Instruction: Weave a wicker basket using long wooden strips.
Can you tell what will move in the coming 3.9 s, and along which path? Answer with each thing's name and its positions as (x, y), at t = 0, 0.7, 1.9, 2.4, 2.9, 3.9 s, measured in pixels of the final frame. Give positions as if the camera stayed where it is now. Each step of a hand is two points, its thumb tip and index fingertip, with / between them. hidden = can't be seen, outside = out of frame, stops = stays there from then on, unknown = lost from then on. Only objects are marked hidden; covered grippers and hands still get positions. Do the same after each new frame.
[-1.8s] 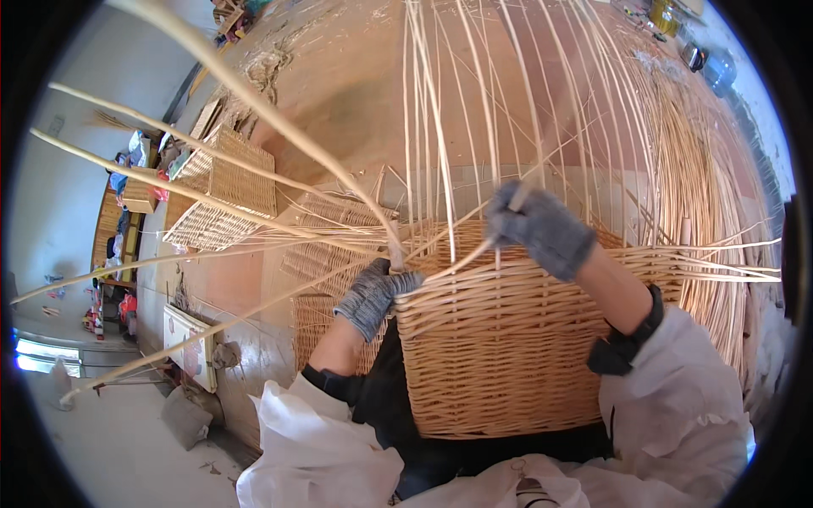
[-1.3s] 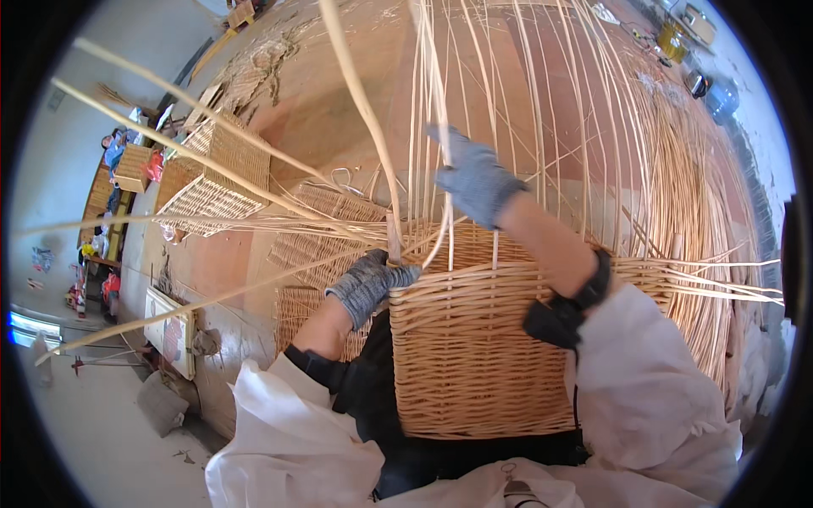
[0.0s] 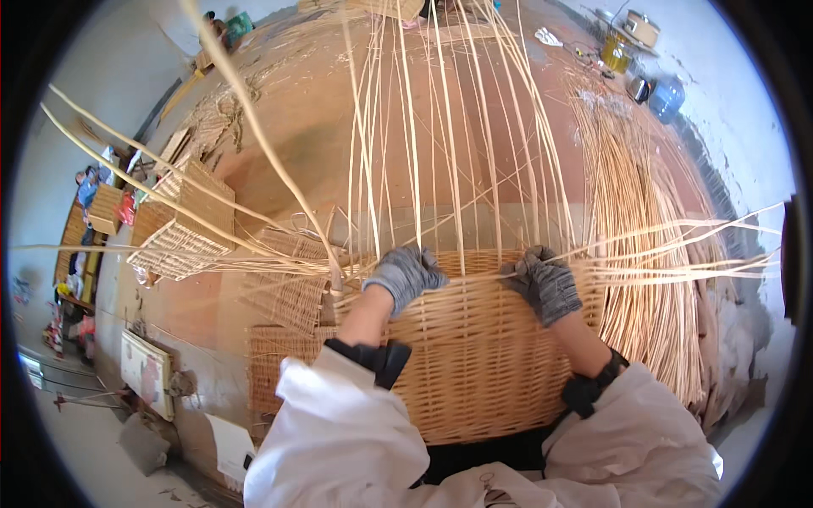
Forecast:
unfinished wicker basket: (476, 349) (487, 344) (441, 337) (457, 356) (425, 365) (453, 353)
long wicker strip: (546, 263) (618, 255) hidden hidden hidden hidden
long wicker strip: hidden hidden hidden (351, 186) (397, 195) (427, 195)
left hand: (443, 273)/(430, 265) (466, 256)/(430, 231) (595, 287)/(576, 254) (376, 301)/(349, 285) (367, 311)/(345, 296) (413, 272)/(391, 271)
right hand: (518, 251)/(519, 250) (553, 228)/(548, 205) (605, 269)/(610, 251) (370, 214)/(382, 213) (396, 179)/(395, 181) (462, 183)/(468, 168)

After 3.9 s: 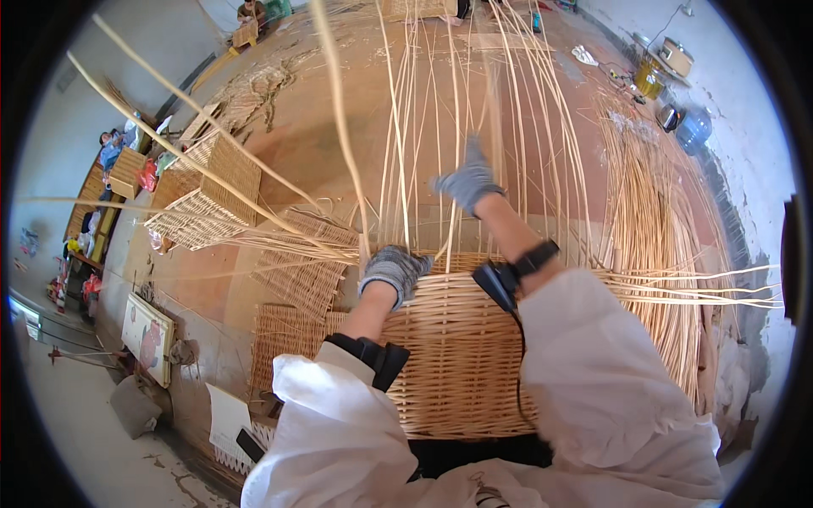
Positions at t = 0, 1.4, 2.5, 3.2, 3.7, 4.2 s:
unfinished wicker basket: (460, 349) (554, 335) (472, 350) (486, 318) (455, 342) (462, 344)
long wicker strip: (457, 190) (651, 259) hidden hidden hidden hidden
long wicker strip: hidden hidden hidden (269, 304) (499, 256) (501, 237)
left hand: (430, 266)/(408, 262) (569, 226)/(542, 191) (378, 283)/(355, 264) (369, 291)/(372, 284) (365, 265)/(366, 264) (385, 262)/(378, 266)
right hand: (492, 183)/(498, 169) (628, 248)/(627, 243) (494, 291)/(488, 290) (290, 302)/(297, 291) (465, 254)/(467, 246) (500, 227)/(496, 228)

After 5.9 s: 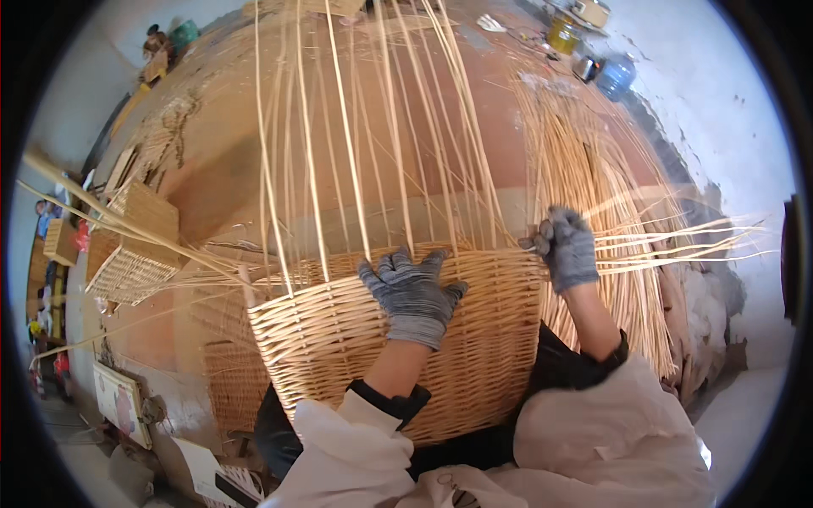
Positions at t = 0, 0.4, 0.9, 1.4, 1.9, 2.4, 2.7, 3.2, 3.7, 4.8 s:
unfinished wicker basket: (406, 343) (423, 340) (419, 331) (420, 336) (422, 348) (377, 372) (391, 377) (388, 447) (378, 434) (421, 360)
long wicker strip: hidden hidden (660, 279) (432, 257) hidden hidden hidden hidden hidden hidden
left hand: (461, 282)/(430, 250) (540, 280)/(513, 242) (608, 257)/(598, 241) (493, 246)/(497, 242) (419, 303)/(409, 277) (306, 305)/(292, 286) (315, 299)/(302, 286) (391, 410)/(351, 385) (370, 352)/(324, 317) (304, 311)/(287, 289)
right hand: (553, 207)/(547, 200) (588, 226)/(583, 228) (625, 232)/(613, 220) (543, 241)/(538, 234) (566, 221)/(559, 213) (253, 287)/(254, 277) (313, 313)/(311, 288) (399, 373)/(391, 360) (355, 364)/(343, 354) (558, 237)/(561, 240)

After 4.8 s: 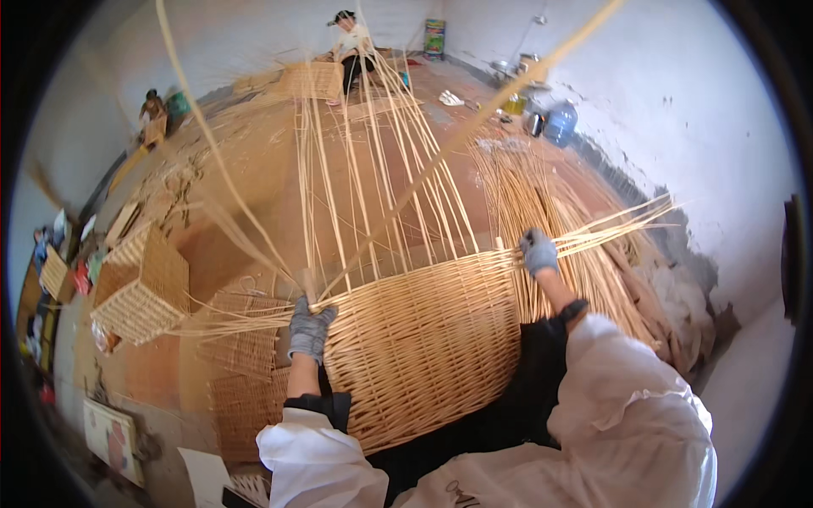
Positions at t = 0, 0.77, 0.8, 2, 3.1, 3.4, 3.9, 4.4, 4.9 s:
unfinished wicker basket: (426, 343) (561, 295) (548, 298) (426, 304) (450, 291) (429, 329) (417, 351) (419, 340) (414, 328)
left hand: (330, 309)/(314, 296) (239, 300)/(222, 287) (239, 309)/(221, 298) (459, 390)/(428, 364) (431, 243)/(406, 200) (375, 298)/(348, 242) (325, 320)/(290, 284) (318, 325)/(289, 306) (490, 285)/(470, 258)
right hand: (514, 241)/(517, 244) (626, 166)/(627, 195) (633, 181)/(633, 209) (529, 150)/(519, 149) (577, 212)/(565, 217) (524, 220)/(521, 221) (498, 234)/(502, 224) (499, 231)/(481, 241) (506, 233)/(490, 240)

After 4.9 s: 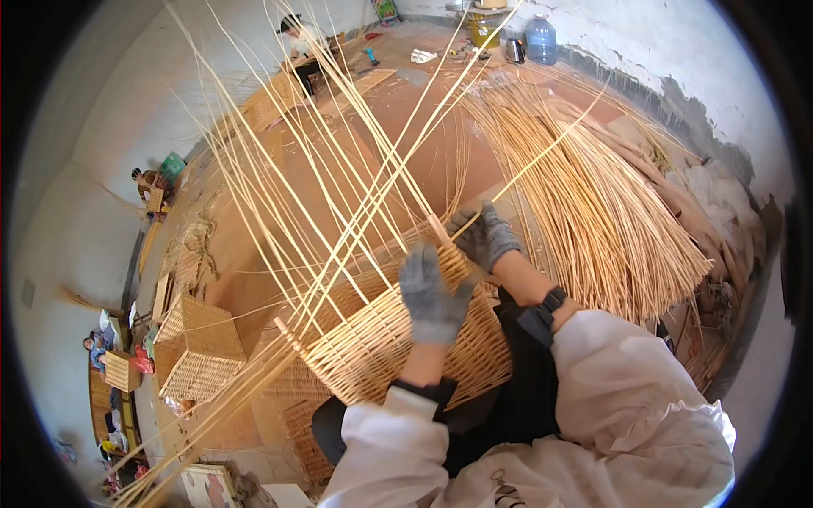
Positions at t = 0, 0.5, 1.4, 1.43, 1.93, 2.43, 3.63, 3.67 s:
unfinished wicker basket: (400, 337) (427, 326) (431, 300) (427, 300) (409, 310) (415, 337) (396, 347) (386, 352)
left hand: (469, 276)/(438, 254) (464, 262)/(441, 254) (432, 232)/(405, 215) (429, 234)/(403, 218) (336, 343)/(321, 348) (324, 352)/(321, 366) (328, 316)/(311, 284) (319, 325)/(307, 288)
right hand: (490, 201)/(471, 216) (494, 208)/(477, 219) (453, 178)/(440, 193) (449, 178)/(438, 195) (453, 179)/(441, 195) (519, 167)/(504, 183) (343, 209)/(345, 204) (336, 210)/(339, 204)

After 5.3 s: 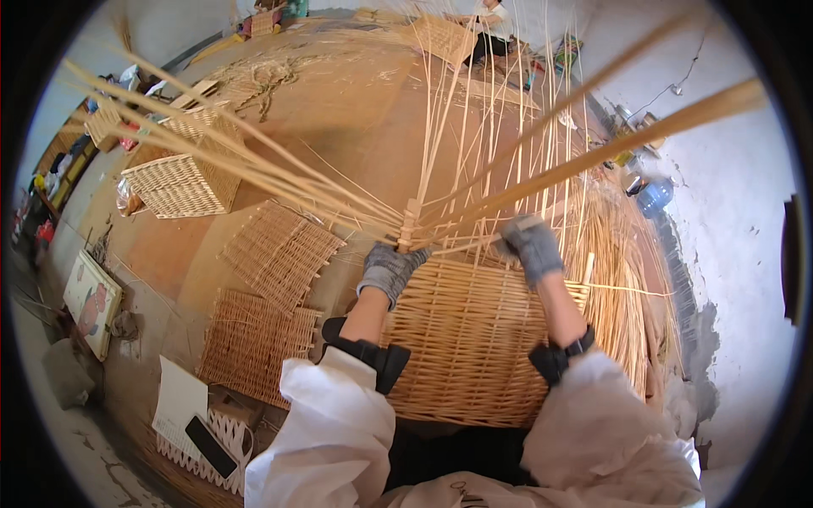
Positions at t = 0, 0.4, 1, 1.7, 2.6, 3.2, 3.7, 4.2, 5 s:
unfinished wicker basket: (470, 340) (472, 336) (475, 343) (462, 343) (478, 338) (464, 326) (473, 320) (461, 323) (470, 336)
long wicker strip: (514, 232) (531, 255) (518, 222) (553, 259) (582, 291) (613, 283) hidden hidden hidden
long wicker strip: hidden hidden hidden hidden hidden hidden (376, 232) (534, 272) (559, 286)
left hand: (434, 249)/(407, 244) (408, 242)/(387, 249) (480, 265)/(454, 260) (485, 262)/(456, 258) (527, 271)/(502, 255) (546, 300)/(523, 267) (377, 260)/(380, 241) (392, 265)/(386, 237) (451, 251)/(430, 249)
right hand: (510, 222)/(511, 225) (521, 234)/(520, 228) (519, 207)/(523, 196) (559, 241)/(561, 234) (579, 268)/(574, 265) (606, 274)/(604, 276) (394, 258)/(403, 254) (487, 258)/(485, 260) (531, 242)/(524, 234)

